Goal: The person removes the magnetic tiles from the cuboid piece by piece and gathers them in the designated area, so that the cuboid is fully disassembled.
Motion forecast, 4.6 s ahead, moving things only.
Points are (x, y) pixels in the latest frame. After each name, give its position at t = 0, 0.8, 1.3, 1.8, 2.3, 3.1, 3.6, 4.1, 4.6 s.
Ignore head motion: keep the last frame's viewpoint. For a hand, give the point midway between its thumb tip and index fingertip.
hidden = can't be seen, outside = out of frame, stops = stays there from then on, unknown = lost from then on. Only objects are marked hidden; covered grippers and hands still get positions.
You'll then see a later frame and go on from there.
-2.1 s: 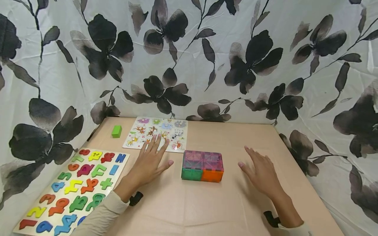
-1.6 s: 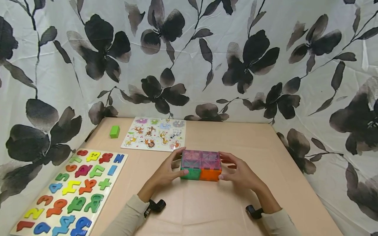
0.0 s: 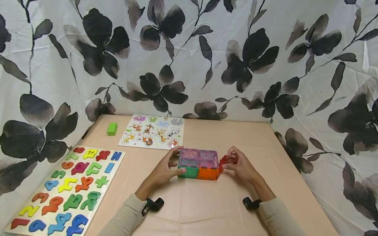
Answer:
red square magnetic tile: (223, 163) (225, 152) (220, 136) (221, 130) stops
pink square magnetic tile: (209, 159) (209, 159) (209, 159) (209, 159) (209, 159) (208, 159) (208, 158) (223, 139) (239, 131)
right hand: (223, 163) (230, 150) (227, 135) (226, 128) (220, 139) (213, 159) (214, 157) (230, 140) (246, 129)

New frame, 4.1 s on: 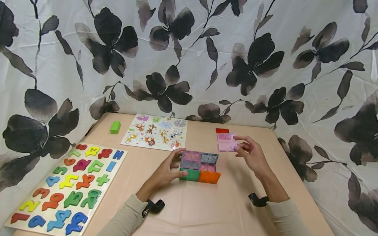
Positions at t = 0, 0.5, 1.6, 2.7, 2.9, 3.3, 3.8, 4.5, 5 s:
pink square magnetic tile: (227, 142) (243, 135) stops
orange square magnetic tile: (210, 178) (210, 178) (210, 178) (209, 175) (213, 170) (233, 148) (250, 134) (259, 136) (264, 140)
right hand: (234, 144) (250, 134) (232, 144) (217, 175) (222, 169) (242, 149) (259, 135) (268, 137) (272, 141)

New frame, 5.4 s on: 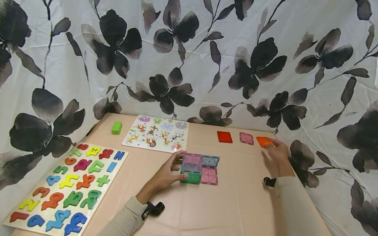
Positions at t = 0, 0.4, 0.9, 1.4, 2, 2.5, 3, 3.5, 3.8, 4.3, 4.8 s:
blue square magnetic tile: (210, 161) (210, 161) (210, 161) (211, 161) (222, 157) (225, 156) stops
right hand: (268, 142) (240, 147) (216, 162) (217, 160) (229, 158) (230, 160) (216, 169) (211, 179) (211, 180) (213, 180) (217, 175)

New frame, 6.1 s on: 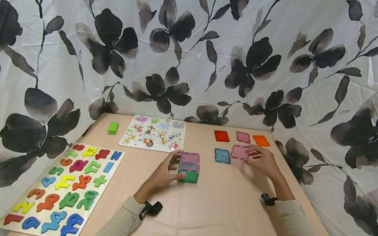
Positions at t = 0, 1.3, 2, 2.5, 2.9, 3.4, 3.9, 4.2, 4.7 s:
blue square magnetic tile: (222, 156) (222, 156) (222, 156) (222, 155) (222, 156) (220, 158) (221, 159) (228, 159) (232, 161)
right hand: (245, 155) (246, 154) (224, 159) (223, 160) (222, 160) (221, 163) (223, 164) (230, 163) (236, 163)

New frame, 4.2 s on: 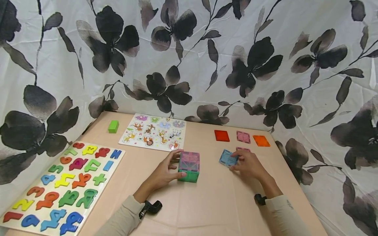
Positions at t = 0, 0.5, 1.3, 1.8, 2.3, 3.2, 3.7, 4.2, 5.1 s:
blue square magnetic tile: (229, 159) (232, 161) (257, 157) (266, 160) (269, 159) stops
pink square magnetic tile: (189, 161) (189, 161) (189, 161) (189, 161) (189, 161) (189, 161) (190, 161) (190, 161) (214, 150)
right hand: (230, 163) (236, 163) (259, 160) (269, 163) (268, 160) (201, 163) (195, 165) (195, 162) (219, 154)

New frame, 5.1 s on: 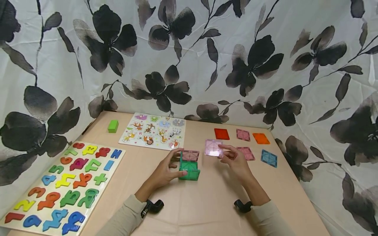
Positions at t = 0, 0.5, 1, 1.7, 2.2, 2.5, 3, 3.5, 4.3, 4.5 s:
pink square magnetic tile: (214, 148) (224, 154) stops
green square magnetic tile: (190, 175) (190, 175) (190, 175) (189, 174) (200, 173) (214, 169) (232, 172) (232, 175) (235, 174) (235, 174)
right hand: (219, 152) (231, 155) (228, 156) (195, 176) (208, 173) (223, 172) (238, 177) (236, 175) (193, 159) (192, 157)

